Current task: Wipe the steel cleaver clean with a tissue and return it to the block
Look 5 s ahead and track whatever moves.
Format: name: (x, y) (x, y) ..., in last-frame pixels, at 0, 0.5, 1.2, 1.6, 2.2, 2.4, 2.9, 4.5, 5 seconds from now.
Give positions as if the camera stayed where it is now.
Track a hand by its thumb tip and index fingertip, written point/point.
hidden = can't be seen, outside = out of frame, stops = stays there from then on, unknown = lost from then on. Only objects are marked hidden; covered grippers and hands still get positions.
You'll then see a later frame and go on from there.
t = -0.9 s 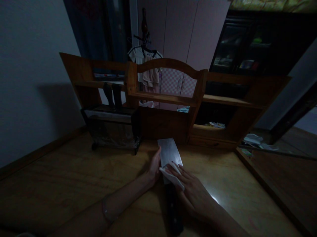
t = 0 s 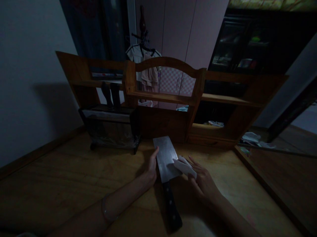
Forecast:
white tissue: (185, 167) (182, 171) (170, 174) (174, 178) (183, 172) (184, 170) (177, 165) (173, 166) (174, 166)
right hand: (188, 177)/(179, 161) (185, 184)/(174, 166) (176, 189)/(165, 171) (181, 189)/(168, 173) (190, 183)/(177, 169) (189, 179)/(177, 165) (180, 177)/(171, 162) (177, 179)/(169, 161) (177, 178)/(169, 162)

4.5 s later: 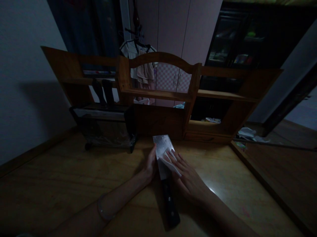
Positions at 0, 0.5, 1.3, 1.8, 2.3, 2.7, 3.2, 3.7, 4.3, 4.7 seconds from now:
white tissue: (170, 163) (171, 163) (179, 156) (171, 164) (178, 157) (164, 167) (172, 162) (176, 158) (180, 154) (166, 166)
right hand: (174, 176)/(165, 158) (174, 174)/(166, 159) (181, 165)/(176, 151) (174, 175)/(166, 159) (182, 166)/(176, 152) (173, 180)/(163, 163) (177, 171)/(170, 155) (180, 168)/(174, 153) (183, 165)/(178, 151) (172, 178)/(164, 162)

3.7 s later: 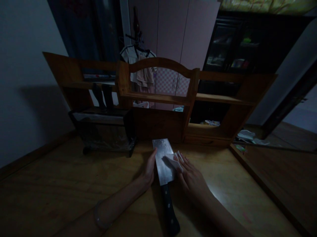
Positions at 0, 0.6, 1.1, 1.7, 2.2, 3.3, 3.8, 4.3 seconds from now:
white tissue: (175, 163) (179, 158) (165, 171) (178, 159) (168, 168) (165, 172) (176, 162) (161, 175)
right hand: (180, 172)/(173, 157) (182, 169)/(177, 155) (172, 183)/(163, 166) (182, 171)/(176, 155) (174, 180)/(166, 164) (172, 183)/(164, 166) (180, 172)/(174, 157) (170, 187)/(159, 171)

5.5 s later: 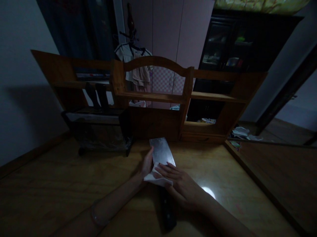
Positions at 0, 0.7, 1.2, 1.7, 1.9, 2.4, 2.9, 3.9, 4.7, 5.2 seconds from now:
steel cleaver with black handle: (163, 169) (161, 168) (163, 170) (168, 176) (167, 177) (170, 179) (173, 182) (174, 184) (176, 192) (177, 191)
white tissue: (158, 176) (166, 176) (179, 164) (162, 167) (168, 160) (175, 157) (168, 166) (177, 155) (179, 153) (182, 151)
right hand: (167, 187)/(155, 174) (177, 189)/(162, 177) (183, 175)/(175, 159) (169, 180)/(160, 163) (172, 173)/(166, 156) (176, 167)/(174, 151) (170, 177)/(163, 159) (179, 164)/(174, 150) (181, 163)/(178, 147) (185, 159)/(182, 145)

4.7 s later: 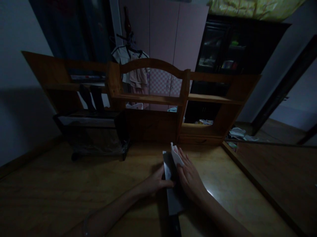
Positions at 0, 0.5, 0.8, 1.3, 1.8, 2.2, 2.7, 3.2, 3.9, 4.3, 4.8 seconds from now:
steel cleaver with black handle: (174, 197) (175, 196) (176, 196) (176, 195) (175, 194) (177, 194) (176, 192) (174, 195) (176, 195) (171, 189) (173, 188)
white tissue: (176, 156) (180, 153) (181, 152) (182, 152) (184, 151) (181, 150) (176, 155) (165, 158) (184, 149) (165, 162) (179, 154)
left hand: (176, 185)/(177, 163) (177, 185)/(177, 166) (177, 186)/(178, 165) (176, 187)/(178, 167) (175, 187)/(178, 167) (176, 187)/(179, 166) (176, 187)/(179, 165) (172, 187)/(177, 166) (175, 185)/(178, 168) (170, 180)/(175, 168) (172, 179)/(175, 163)

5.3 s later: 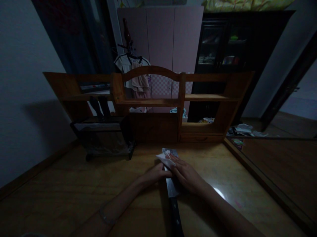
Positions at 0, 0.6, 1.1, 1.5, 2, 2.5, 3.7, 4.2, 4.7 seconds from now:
steel cleaver with black handle: (174, 184) (174, 182) (170, 178) stops
white tissue: (166, 160) (179, 151) (165, 163) (169, 155) (177, 151) (172, 156) (169, 160) (175, 154) (180, 152)
left hand: (173, 175)/(176, 166) (171, 158)/(178, 161) (162, 151)/(174, 157) (164, 151)/(176, 153) stops
right hand: (173, 168)/(166, 157) (181, 158)/(178, 148) (169, 173)/(162, 159) (173, 167)/(168, 155) (180, 160)/(176, 149) (175, 167)/(170, 155) (173, 167)/(167, 156) (178, 161)/(173, 151) (182, 157)/(176, 164)

